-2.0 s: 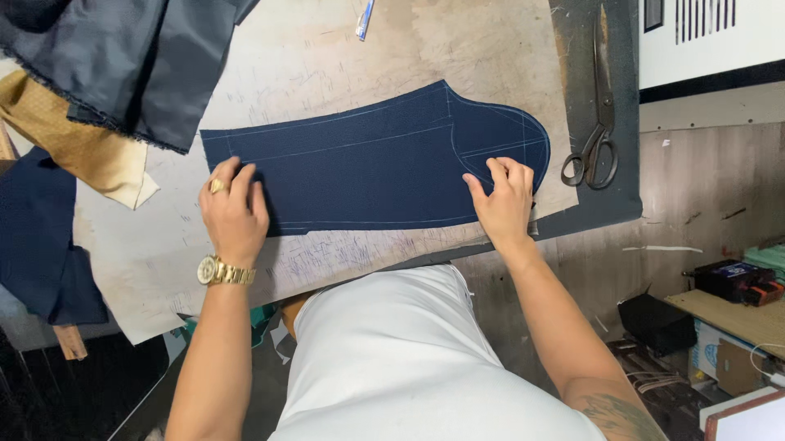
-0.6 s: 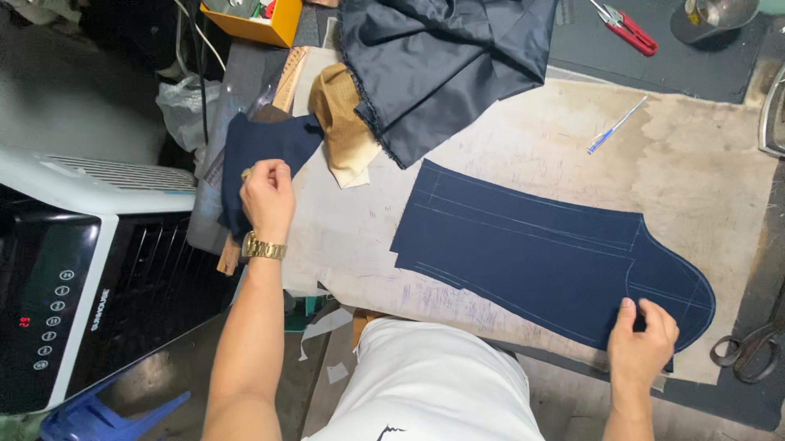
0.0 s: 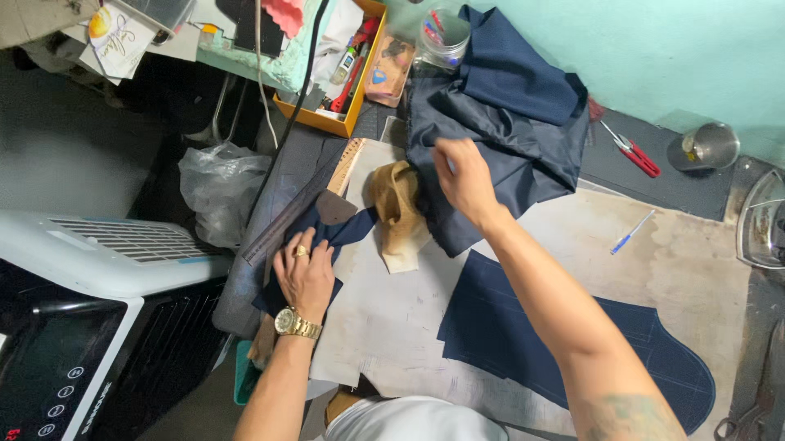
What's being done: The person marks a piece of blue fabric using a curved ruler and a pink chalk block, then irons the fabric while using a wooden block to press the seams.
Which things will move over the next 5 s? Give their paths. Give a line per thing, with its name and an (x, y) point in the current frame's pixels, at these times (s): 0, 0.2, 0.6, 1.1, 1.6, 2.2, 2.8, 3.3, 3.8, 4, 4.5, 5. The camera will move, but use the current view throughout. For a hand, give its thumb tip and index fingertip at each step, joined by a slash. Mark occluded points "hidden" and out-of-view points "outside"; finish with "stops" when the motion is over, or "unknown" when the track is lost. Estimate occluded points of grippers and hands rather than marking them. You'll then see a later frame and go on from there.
pink chalk block: hidden hidden hidden (449, 149) (439, 347) (384, 365) (466, 418) outside (678, 389) (686, 406) (718, 412) (735, 343)
straight wooden ruler: (336, 184) (336, 184) (336, 184) (336, 184) (305, 215) (290, 263) (466, 278) (481, 298) (508, 255) (474, 257) (486, 308) (540, 301)
navy fabric scrap: (321, 239) (329, 277) (348, 283) stops
dark brown wooden block: (334, 208) (334, 208) (307, 206) (345, 221) (346, 228) stops
left hand: (336, 246)/(324, 238) (358, 271)/(350, 280) (296, 240)/(297, 238) (353, 254)/(329, 213) (303, 245)/(288, 239) (298, 311)/(286, 300) (442, 307)/(441, 302) (477, 315)/(468, 313) (502, 313)/(499, 311) (494, 284)/(482, 286) (503, 308)/(488, 306) (553, 301)/(529, 300)
right hand: (437, 154)/(436, 151) (384, 77)/(391, 85) (370, 78)/(393, 89) (457, 156)/(461, 145) (435, 350)/(436, 342) (383, 368)/(383, 362) (455, 428)/(463, 404) outside (658, 389)/(658, 395) (677, 402)/(673, 405) (714, 407)/(709, 412) (732, 344)/(725, 345)

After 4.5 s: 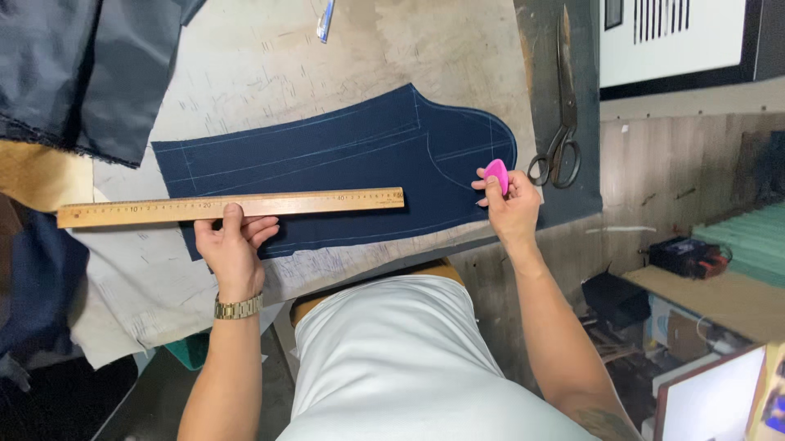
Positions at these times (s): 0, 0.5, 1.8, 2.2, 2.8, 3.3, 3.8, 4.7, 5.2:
pink chalk block: (495, 175) (493, 88) (412, 164) (375, 164) (375, 149) (423, 144) (462, 153) (496, 94) (404, 168)
straight wooden ruler: (233, 207) (290, 161) (158, 98) stops
clear curved ruler: hidden hidden outside outside outside (39, 384) (205, 220) (178, 216) (308, 139)
left hand: (232, 202)/(226, 206) (285, 159)/(269, 171) outside outside (9, 338)/(15, 337) (207, 398)/(186, 393) (329, 207)/(331, 206) (70, 237)/(99, 205) (243, 183)/(248, 176)
right hand: (491, 172)/(488, 181) (487, 91)/(485, 96) (412, 164)/(412, 156) (371, 174)/(370, 162) (371, 152)/(370, 149) (424, 145)/(422, 146) (455, 156)/(448, 161) (492, 98)/(479, 95) (401, 166)/(392, 159)

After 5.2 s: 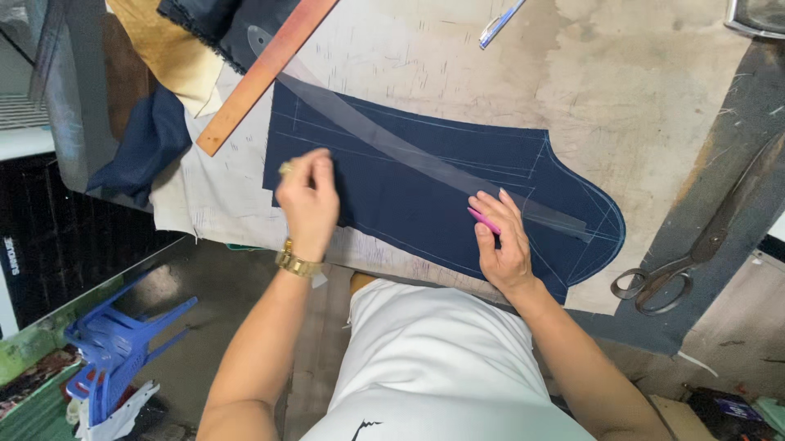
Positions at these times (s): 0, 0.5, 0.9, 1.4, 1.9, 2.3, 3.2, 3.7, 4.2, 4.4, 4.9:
pink chalk block: (483, 220) (527, 213) (519, 186) (548, 177) (550, 178) (555, 177) (553, 177) (555, 174) stops
straight wooden ruler: (292, 34) (246, 9) (282, 13) stops
clear curved ruler: (405, 152) (420, 147) (418, 134) (406, 121) (407, 120) (407, 118) (417, 120) (421, 125) (422, 124) (424, 123) (433, 128)
left hand: (328, 154)/(336, 148) (279, 70)/(261, 42) (377, 157)/(370, 123) (425, 163)/(425, 132) (434, 163)/(433, 133) (443, 166)/(442, 136) (445, 169)/(445, 143) (442, 165)/(440, 135) stops
right hand: (481, 218)/(476, 205) (519, 210)/(518, 201) (513, 186)/(514, 181) (543, 178)/(543, 178) (544, 178)/(547, 179) (547, 178)/(550, 179) (549, 176)/(552, 179) stops

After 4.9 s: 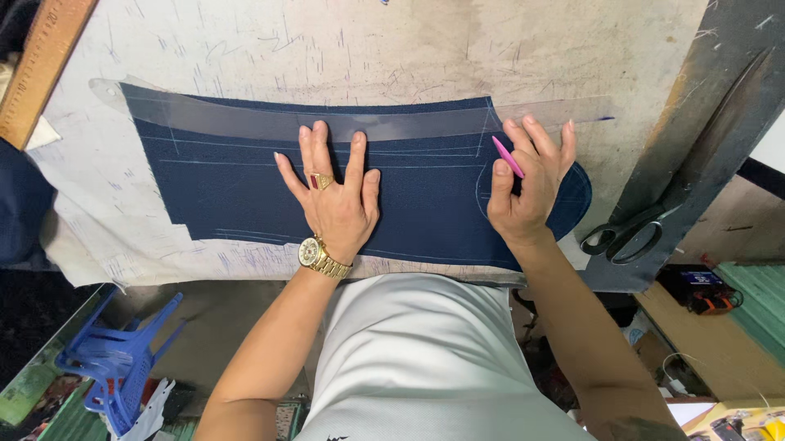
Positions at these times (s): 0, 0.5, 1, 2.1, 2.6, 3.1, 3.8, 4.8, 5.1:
clear curved ruler: (347, 126) (352, 127) (352, 124) (376, 125) (378, 127) (377, 126) (373, 125) (382, 126) (380, 126)

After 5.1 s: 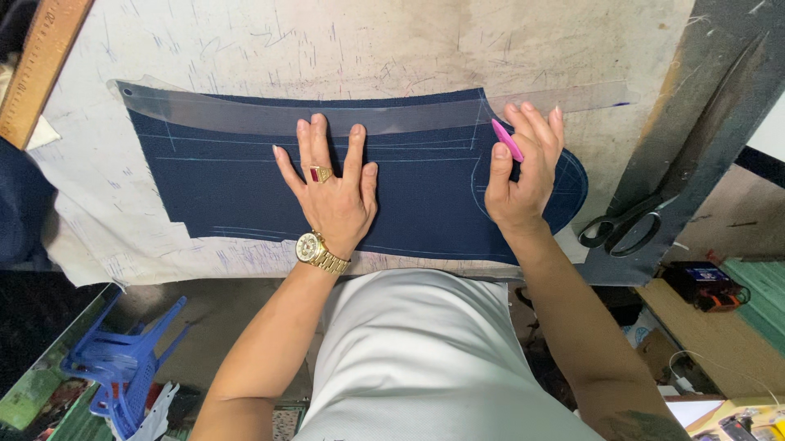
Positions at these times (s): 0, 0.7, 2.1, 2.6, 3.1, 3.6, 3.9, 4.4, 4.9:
navy sleeve fabric piece with chalk lines: (383, 205) (383, 205) (383, 205) (383, 205) (383, 205) (383, 205) (383, 205) (390, 233) (337, 234)
pink chalk block: (507, 140) (506, 142) (333, 108) (321, 104) (433, 98) (600, 87) (553, 216) (519, 242) (499, 251)
clear curved ruler: (370, 120) (364, 118) (335, 111) (330, 114) (348, 116) (366, 93) (309, 25) (319, 30) (319, 30)
left hand: (371, 162)/(362, 126) (447, 169)/(446, 120) (456, 169)/(445, 134) (455, 169)/(445, 135) (461, 170)/(452, 117) (449, 148)/(440, 97) (352, 112)/(349, 71) (249, 190)/(243, 174) (147, 159)/(123, 141)
right hand: (497, 144)/(502, 143) (498, 145)/(501, 140) (331, 113)/(333, 113) (322, 108)/(335, 105) (437, 101)/(465, 102) (589, 111)/(595, 108) (549, 223)/(542, 209) (522, 241)/(522, 249) (494, 255)/(494, 260)

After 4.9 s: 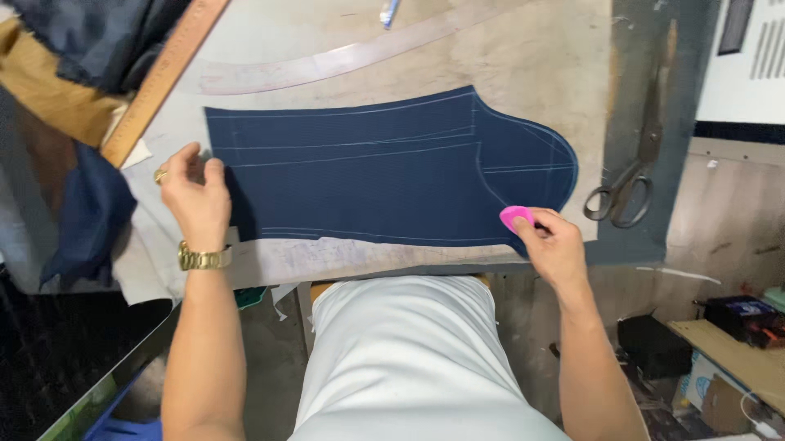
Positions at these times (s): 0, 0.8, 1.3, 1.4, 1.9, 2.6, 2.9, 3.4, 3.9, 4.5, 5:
navy sleeve fabric piece with chalk lines: (374, 196) (381, 191) (377, 179) (378, 179) (373, 178) (376, 173) (381, 170) (392, 164) stops
pink chalk block: (516, 218) (513, 200) (527, 174) (519, 174) (513, 161) (516, 158) (516, 158) (551, 155) (559, 147) (532, 111) (519, 105)
clear curved ruler: (362, 55) (362, 55) (362, 55) (362, 55) (362, 55) (362, 55) (362, 55) (348, 70) (330, 69) (401, 128) (391, 123)
left hand: (218, 163)/(204, 146) (252, 173)/(247, 171) (247, 152)/(237, 139) (237, 149)/(225, 139) (221, 150)/(206, 150) (217, 148)/(201, 146) (221, 147)/(204, 146) (336, 73)/(320, 43) (320, 73)/(321, 60) (365, 130)/(384, 117) (412, 152)/(399, 123)
right hand: (513, 222)/(514, 228) (518, 200)/(516, 209) (529, 173)/(525, 182) (522, 174)/(517, 176) (515, 161)/(509, 164) (518, 160)/(512, 158) (519, 160)/(513, 157) (550, 156)/(546, 156) (559, 144)/(555, 140) (530, 110)/(530, 110) (513, 107)/(516, 109)

